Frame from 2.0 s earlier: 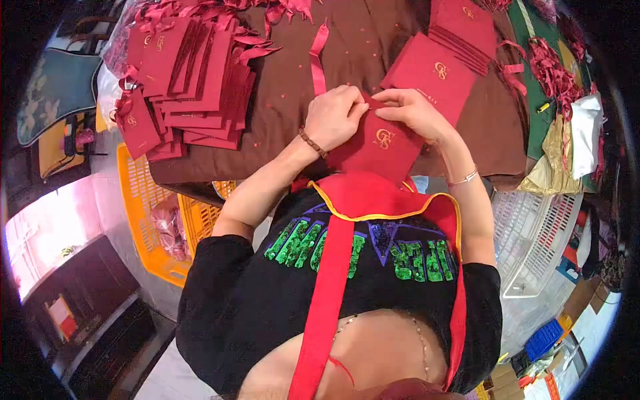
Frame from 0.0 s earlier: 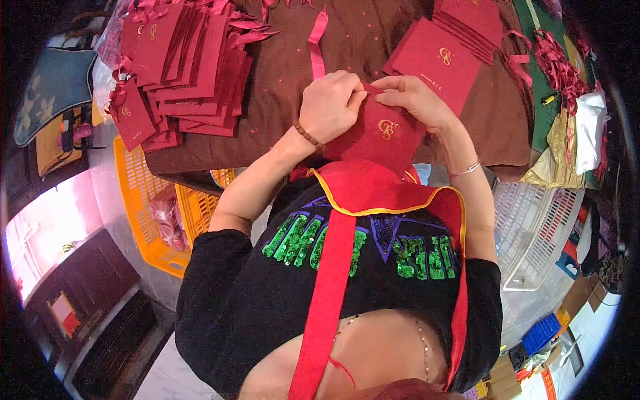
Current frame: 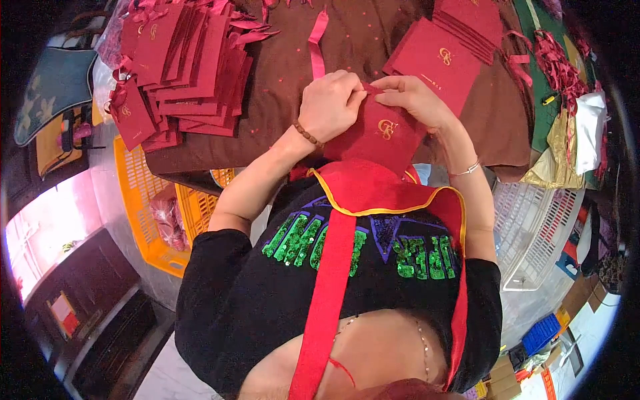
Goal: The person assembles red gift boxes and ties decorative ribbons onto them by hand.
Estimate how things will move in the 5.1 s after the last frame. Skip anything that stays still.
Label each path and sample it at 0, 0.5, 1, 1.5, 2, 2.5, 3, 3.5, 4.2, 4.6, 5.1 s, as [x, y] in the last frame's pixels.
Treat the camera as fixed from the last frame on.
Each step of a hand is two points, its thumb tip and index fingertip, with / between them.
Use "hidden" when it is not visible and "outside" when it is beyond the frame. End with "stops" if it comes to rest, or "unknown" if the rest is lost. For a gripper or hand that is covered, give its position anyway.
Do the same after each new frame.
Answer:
red satin ribbon: [317, 58] [317, 54] [322, 56] [322, 60] [320, 59] [315, 54] [319, 60] [323, 61] [323, 58] [319, 57] [325, 97]
left hand: [363, 93]/[356, 92] [362, 90]/[355, 89] [369, 97]/[361, 97] [371, 101]/[363, 100] [366, 97]/[357, 96] [351, 83]/[349, 81] [361, 97]/[361, 91] [369, 99]/[368, 96] [366, 108]/[368, 102] [362, 96]/[362, 85] [365, 97]/[386, 83]
right hand: [378, 99]/[367, 89] [374, 100]/[364, 91] [383, 98]/[369, 92] [388, 99]/[372, 91] [384, 102]/[368, 93] [385, 100]/[374, 91] [386, 98]/[374, 92] [387, 100]/[373, 95] [378, 104]/[368, 98] [376, 112]/[377, 99] [373, 111]/[375, 98]

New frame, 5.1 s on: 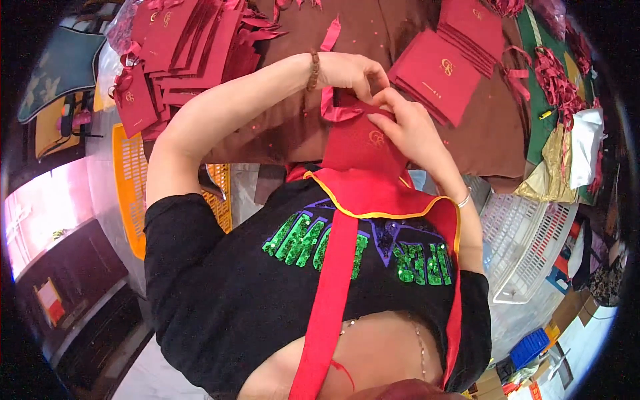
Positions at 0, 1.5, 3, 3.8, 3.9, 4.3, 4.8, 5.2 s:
red satin ribbon: [328, 100] [320, 84] [329, 95] [328, 97] [328, 97] [325, 99] stops
left hand: [366, 102]/[388, 90] [250, 75]/[260, 65] [387, 117]/[386, 112] [387, 115]/[385, 112] [388, 115]/[386, 111] [388, 113]/[384, 109] stops
right hand: [373, 116]/[377, 103] [397, 128]/[400, 121] [399, 125]/[394, 113] [395, 128]/[393, 123] [396, 127]/[393, 123] [399, 125]/[393, 121] stops

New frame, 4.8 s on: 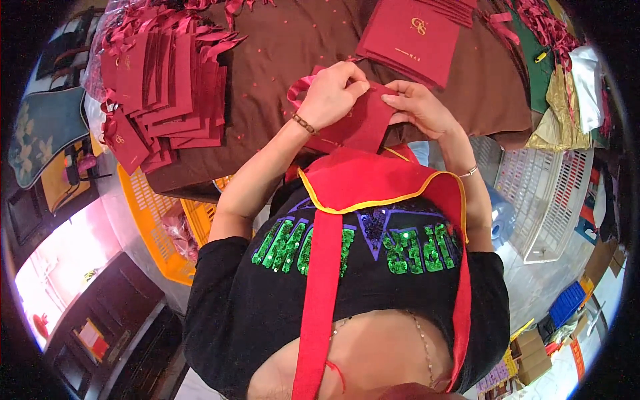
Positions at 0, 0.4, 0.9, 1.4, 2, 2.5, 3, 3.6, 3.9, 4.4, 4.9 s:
red paper gift bag with gold logo: [355, 122] [357, 123] [349, 115] [350, 114] [346, 114] [343, 115] [332, 127] [329, 122] [327, 122] [316, 119] [350, 101]
red satin ribbon: [297, 91] [297, 91] [300, 81] [304, 83] [296, 87] [292, 90] [325, 116] [309, 115] [310, 117] [332, 29] [369, 37]
left hand: [363, 85]/[359, 84] [365, 88]/[360, 85] [374, 95]/[371, 92] [376, 97]/[370, 91] [369, 94]/[366, 92] [369, 101]/[367, 96] [352, 80]/[356, 64] [336, 34]/[336, 30] [355, 57]/[354, 57] outside/[330, 7] [336, 74]/[346, 62]
right hand: [384, 96]/[377, 93] [385, 96]/[378, 92] [387, 98]/[383, 97] [390, 103]/[386, 104] [381, 103]/[380, 102] [381, 106]/[380, 103] [368, 102]/[368, 92] [366, 104]/[366, 97] [356, 109]/[358, 98] [346, 121]/[345, 101] [379, 71]/[377, 53]

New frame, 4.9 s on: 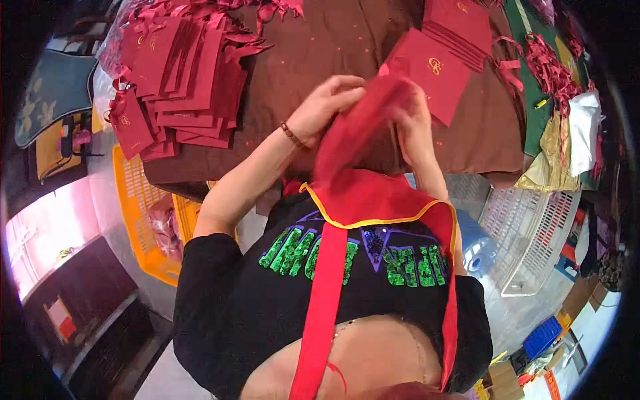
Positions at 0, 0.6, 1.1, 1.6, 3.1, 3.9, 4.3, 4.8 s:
red paper gift bag with gold logo: [360, 128] [361, 141] [363, 140] [373, 150] [375, 156] [375, 156] [370, 157] [369, 156]
red satin ribbon: [388, 70] [357, 78] [364, 77] [372, 86] [373, 89] [373, 88] [371, 89] [371, 93]
red satin ribbon: hidden [286, 3] [284, 27] [303, 78] [304, 93] [304, 94] [308, 91] [311, 93]
left hand: [352, 100]/[362, 90] [296, 27]/[302, 20] [321, 76]/[319, 71] [372, 127]/[372, 122] [388, 127]/[382, 123] [386, 127]/[380, 123] [388, 135]/[391, 127] [390, 139]/[386, 134]
right hand: [392, 104]/[393, 86] [388, 130]/[394, 112] [395, 130]/[402, 114] [403, 125]/[402, 126] [400, 133]/[395, 130] stops

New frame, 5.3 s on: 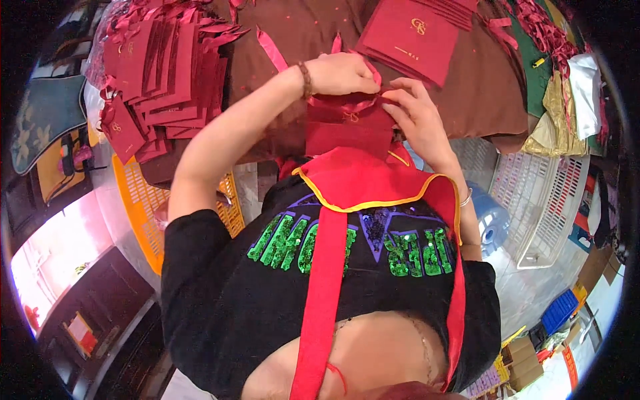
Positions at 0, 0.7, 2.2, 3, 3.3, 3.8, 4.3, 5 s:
red satin ribbon: [342, 48] hidden [347, 49] [349, 50] [348, 50] [349, 52] [346, 55] [356, 55]
red satin ribbon: [305, 95] [357, 115] [337, 110] [344, 107] [348, 108] [359, 109] [330, 126] [340, 118]
left hand: [374, 85]/[361, 85] [388, 42]/[385, 45] [325, 87]/[327, 83] [336, 89]/[329, 90] [342, 86]/[334, 86] [348, 92]/[344, 93] [338, 84]/[332, 82] [349, 75]/[344, 75]
right hand: [390, 105]/[387, 95] [391, 104]/[391, 95] [361, 83]/[356, 79] [359, 90]/[352, 82] [359, 91]/[351, 81] [359, 92]/[353, 81] [351, 102]/[351, 89] [355, 102]/[353, 90]

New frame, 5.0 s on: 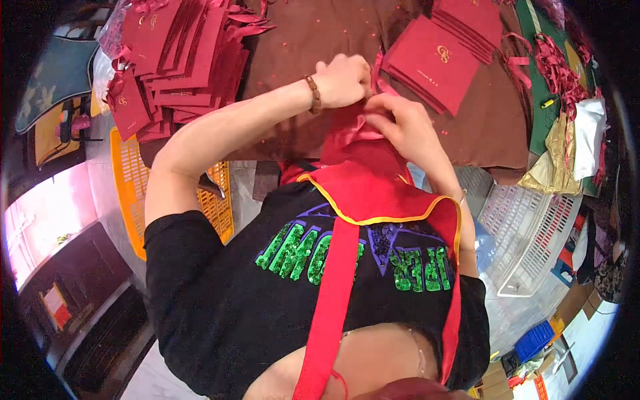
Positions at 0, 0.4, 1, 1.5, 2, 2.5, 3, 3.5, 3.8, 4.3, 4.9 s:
red paper gift bag with gold logo: [362, 140] [365, 138] [360, 132] [358, 135] [347, 136] [348, 85] [342, 100] [94, 48] [138, 24] stops
red satin ribbon: [379, 72] [378, 74] [376, 76] [375, 90] [365, 69] [356, 26] [362, 37] hidden hidden hidden hidden
red satin ribbon: [352, 131] [356, 119] [349, 117] [350, 122] [344, 84] [353, 35] [359, 43] hidden hidden hidden hidden
left hand: [368, 91]/[363, 90] [375, 62]/[375, 72] [357, 88]/[365, 69] [366, 98]/[380, 91] [363, 67]/[362, 65] [320, 73]/[318, 37] [322, 103]/[327, 72] [116, 47]/[103, 25] [192, 20]/[177, 5] [398, 44]/[389, 25] [423, 57]/[417, 37]
right hand: [371, 119]/[371, 106] [386, 101]/[386, 84] [392, 135]/[405, 108] [389, 140]/[401, 115] [358, 161]/[358, 136] [365, 109]/[360, 79] [377, 72]/[369, 64] [351, 74]/[343, 69] [377, 78]/[372, 75] [484, 100]/[496, 101] [461, 81]/[476, 76]

